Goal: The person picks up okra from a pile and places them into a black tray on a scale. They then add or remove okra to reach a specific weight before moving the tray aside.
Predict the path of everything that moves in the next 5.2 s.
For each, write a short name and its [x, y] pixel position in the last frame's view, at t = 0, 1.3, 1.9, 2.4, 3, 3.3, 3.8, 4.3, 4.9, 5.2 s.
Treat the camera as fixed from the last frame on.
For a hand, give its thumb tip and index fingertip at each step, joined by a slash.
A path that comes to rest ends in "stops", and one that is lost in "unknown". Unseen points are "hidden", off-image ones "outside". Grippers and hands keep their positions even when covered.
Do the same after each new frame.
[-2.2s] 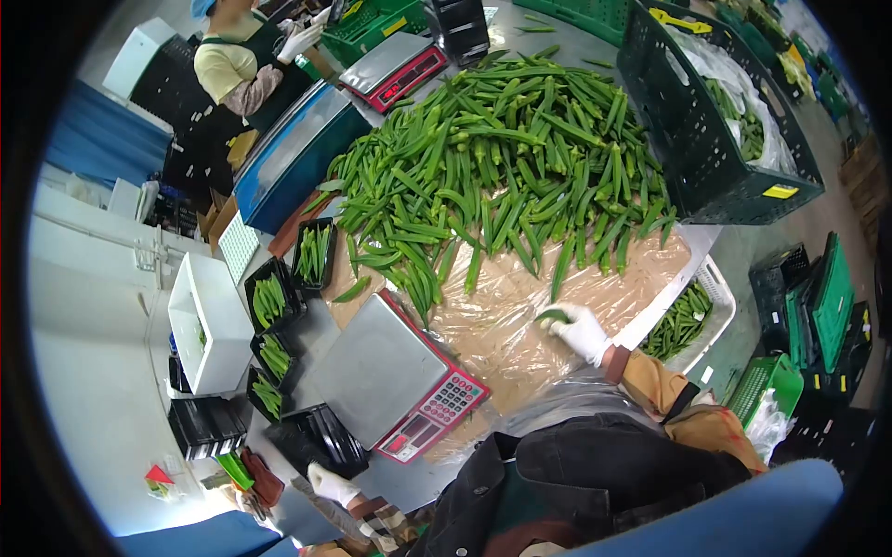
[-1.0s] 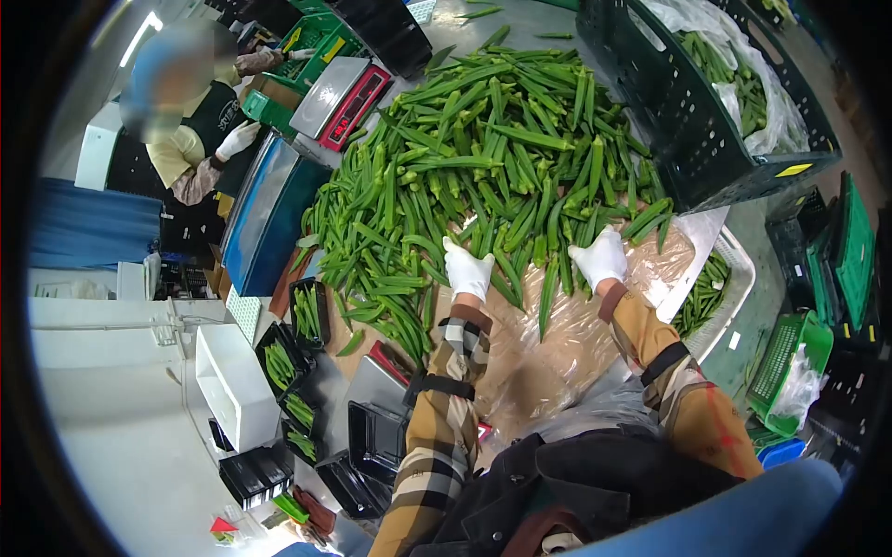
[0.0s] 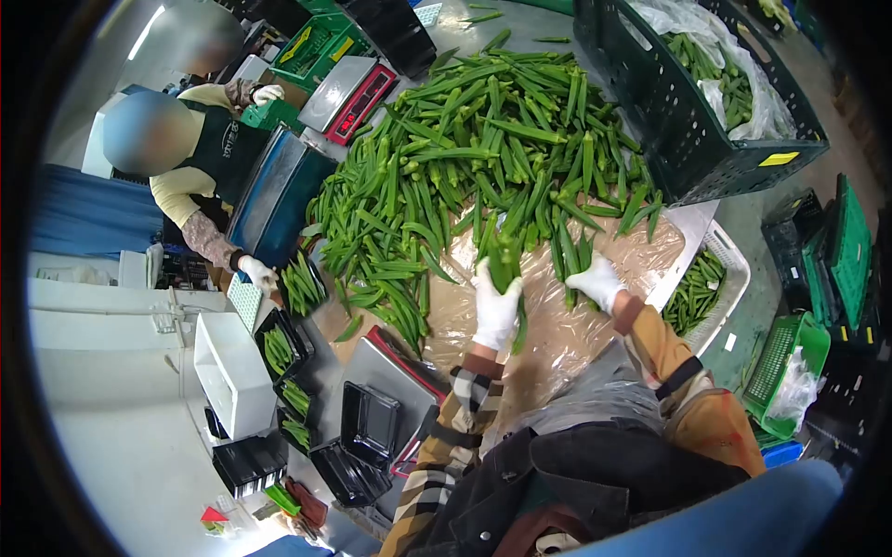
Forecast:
black plastic tray: [369, 422] [369, 422] [369, 422] [369, 422] [369, 422] [369, 422] [369, 422] [369, 422] [340, 362] [311, 309]
bunch of green okra: [500, 262] [383, 406] [375, 424] [375, 424] [375, 424] [375, 424] [375, 424] [375, 424] [342, 362] [311, 308]
green okra pod: hidden hidden hidden hidden hidden hidden [359, 397] [517, 269] [495, 317] [497, 322]
left hand: [518, 280]/[493, 255] [376, 437]/[366, 407] [331, 452]/[320, 431] [341, 444]/[323, 436] [348, 452]/[327, 442] [333, 501]/[325, 494] [348, 500]/[342, 492] [342, 484]/[335, 477] [335, 397]/[334, 391] [317, 336]/[319, 336]
right hand: [568, 282]/[580, 259] [384, 433]/[380, 416] [373, 443]/[374, 440] [364, 424]/[340, 402] [354, 433]/[355, 426] [356, 377]/[344, 372] [364, 384]/[349, 380] [498, 297]/[488, 280] [482, 324]/[478, 323] [485, 342]/[483, 335]

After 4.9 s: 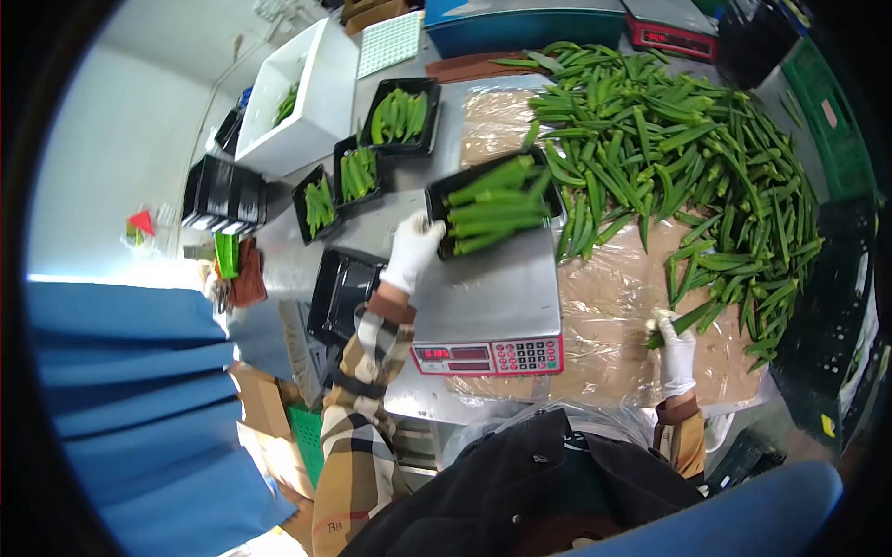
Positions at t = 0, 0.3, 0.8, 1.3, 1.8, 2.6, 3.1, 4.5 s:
black plastic tray: [495, 202] [487, 119] [494, 113] stops
black plastic tray: [344, 295] [344, 295] [360, 295] [345, 293] [460, 281] stops
bunch of green okra: [496, 203] [486, 118] [494, 113] stops
bunch of green okra: hidden hidden [685, 285] [653, 289] [726, 373] [704, 392] [796, 399] [582, 292]
left hand: [442, 226]/[444, 219] [461, 146]/[461, 148] [362, 300]/[353, 287] [330, 316]/[330, 312] [454, 337]/[455, 316] [709, 295]/[717, 279] [752, 338]/[762, 311] [593, 311]/[588, 280]
right hand: [663, 317]/[657, 311] [649, 331]/[649, 323] [683, 293]/[695, 286] [660, 316]/[672, 305] [718, 385]/[718, 372] [706, 399]/[708, 389] [800, 395]/[801, 386] [608, 329]/[608, 277]

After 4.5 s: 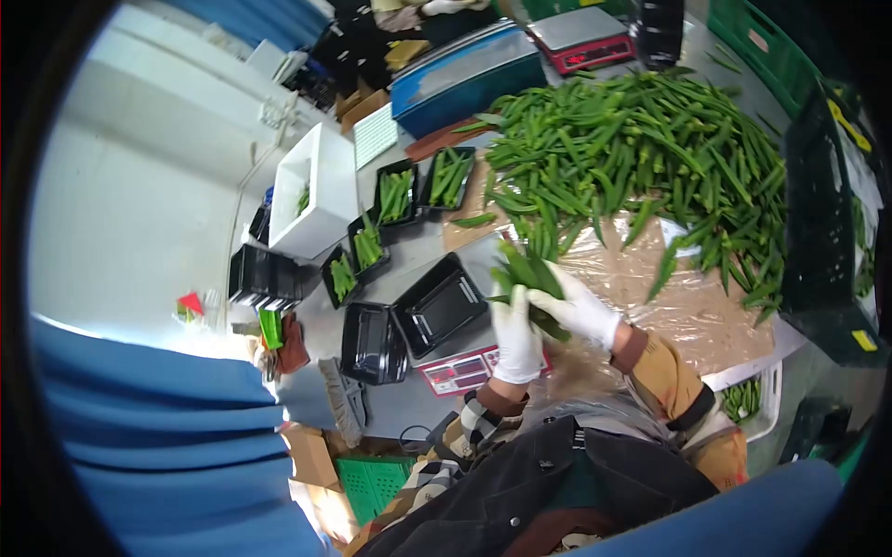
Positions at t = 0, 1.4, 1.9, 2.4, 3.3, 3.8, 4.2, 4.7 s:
black plastic tray: [439, 305] [440, 299] [476, 275] [475, 282] [446, 179] stops
black plastic tray: [374, 343] [374, 343] [374, 343] [374, 343] [374, 343] [374, 343] [376, 339] [451, 297]
bunch of green okra: [530, 285] [440, 302] [477, 278] [473, 285] [445, 179] stops
left hand: [521, 289]/[515, 268] [416, 321]/[391, 308] [456, 328]/[426, 294] [412, 333]/[386, 316] [432, 211]/[434, 209] [380, 276]/[366, 263] [374, 345]/[376, 345] [459, 327]/[459, 314]
right hand: [531, 297]/[528, 261] [649, 285]/[669, 277] [532, 254]/[525, 232] [567, 256]/[556, 236] [627, 307]/[620, 285] [628, 310]/[626, 288] [628, 310]/[628, 291] [663, 251]/[661, 240]

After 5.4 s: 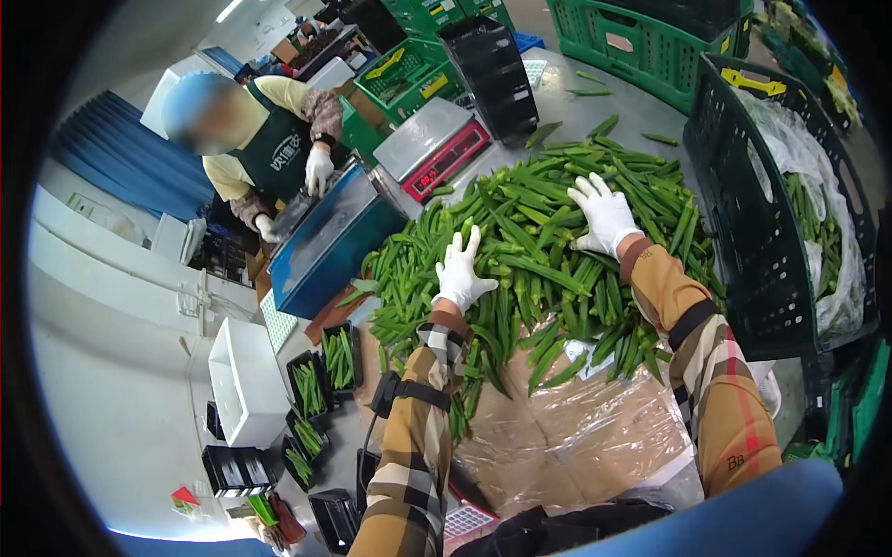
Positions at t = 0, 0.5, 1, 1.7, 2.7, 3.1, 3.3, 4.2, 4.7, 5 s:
bunch of green okra: hidden hidden hidden [503, 462] [513, 414] [477, 443] [503, 439] [528, 427] [500, 472] [546, 440]
left hand: [492, 285]/[479, 230] [527, 432]/[541, 401] [520, 499]/[522, 483] [515, 490]/[506, 469] [527, 430]/[513, 424] [502, 465]/[490, 452] [527, 461]/[518, 449] [542, 449]/[519, 438] [522, 487]/[506, 473] [564, 466]/[546, 450]
right hand: [578, 249]/[573, 195] [572, 426]/[554, 386] [637, 463]/[623, 437] [649, 424]/[653, 411] [579, 414]/[596, 393] [711, 458]/[715, 430] [635, 418]/[641, 398] [609, 452]/[612, 438] [597, 473]/[597, 460] [680, 471]/[679, 457]

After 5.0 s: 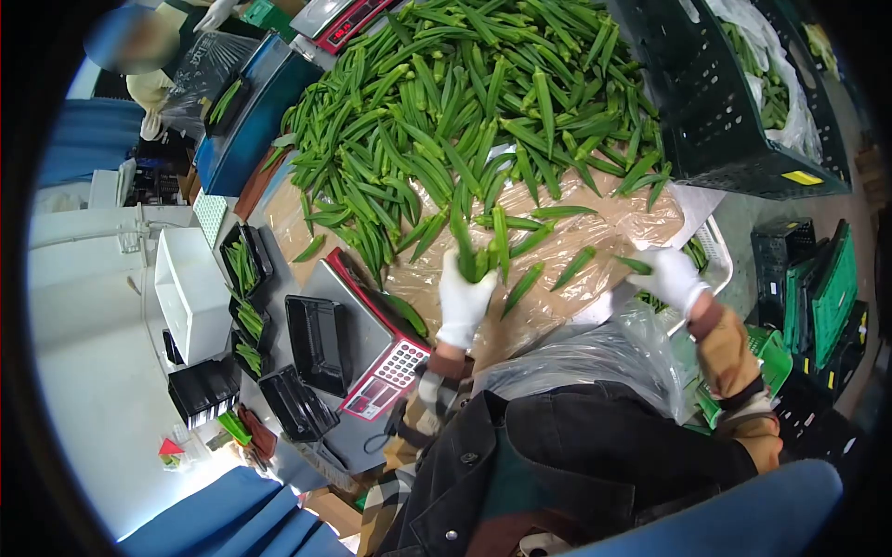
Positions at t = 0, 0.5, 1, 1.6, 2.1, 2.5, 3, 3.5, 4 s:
black plastic tray: [319, 344] [319, 344] [319, 344] [319, 344] [319, 344] [319, 344] [317, 333] [267, 227] [270, 218]
bunch of green okra: [475, 255] [493, 219] [450, 284] [300, 338] [319, 340] [319, 340] [319, 329] [268, 224] [271, 216]
green okra pod: hidden hidden hidden hidden [493, 313] [458, 347] [389, 370] [437, 324] [499, 287]
left hand: [494, 270]/[472, 252] [515, 246]/[499, 217] [466, 298]/[467, 278] [301, 362]/[287, 339] [273, 403]/[270, 391] [299, 417]/[298, 408] [314, 376]/[316, 371] [269, 260]/[271, 258] [274, 397]/[273, 393]
right hand: [631, 282]/[627, 265] [577, 232]/[573, 214] [514, 231]/[516, 220] [305, 365]/[311, 356] [471, 286]/[463, 291] [456, 348]/[449, 337] [397, 379]/[382, 363] [442, 337]/[432, 320] [520, 298]/[504, 280]

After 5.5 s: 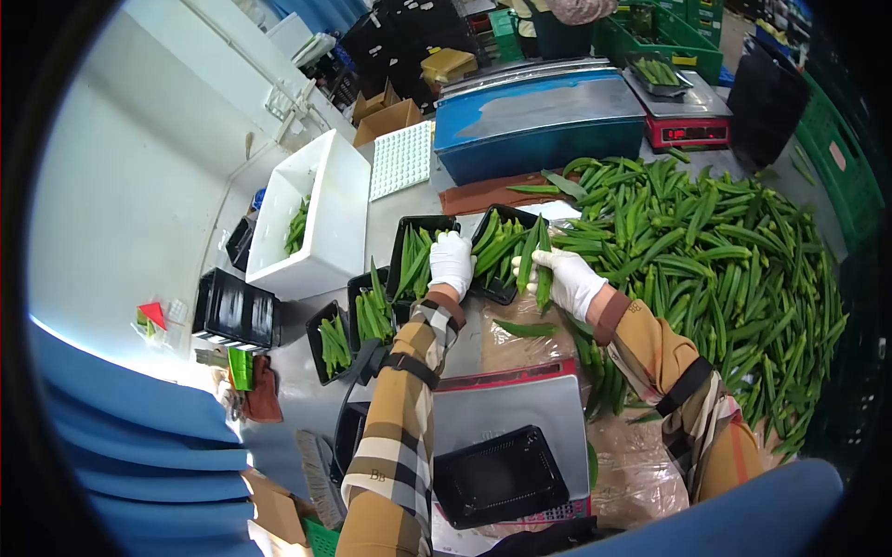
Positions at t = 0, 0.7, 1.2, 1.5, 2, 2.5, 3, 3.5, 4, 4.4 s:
bunch of green okra: hidden hidden hidden hidden hidden [683, 344] [696, 432] [684, 483] [489, 491] [471, 491]
green okra pod: [544, 262] [514, 260] hidden hidden hidden hidden hidden hidden hidden hidden
green okra pod: hidden [472, 217] [472, 383] [683, 515] hidden hidden hidden hidden hidden hidden
left hand: [469, 253]/[464, 247] [458, 236]/[464, 244] [465, 431]/[462, 415] [626, 547]/[641, 528] [643, 426]/[636, 395] [680, 356]/[630, 332] [699, 455]/[701, 427] [669, 522]/[675, 478] [474, 526]/[482, 482] [379, 500]/[377, 478]
right hand: [535, 253]/[524, 251] [512, 237]/[506, 238] [632, 388]/[609, 377] [692, 506]/[675, 504] [725, 509]/[740, 489] [682, 375]/[728, 343] [722, 453]/[714, 424] [693, 507]/[692, 490] [516, 527]/[507, 483] [640, 513]/[620, 503]

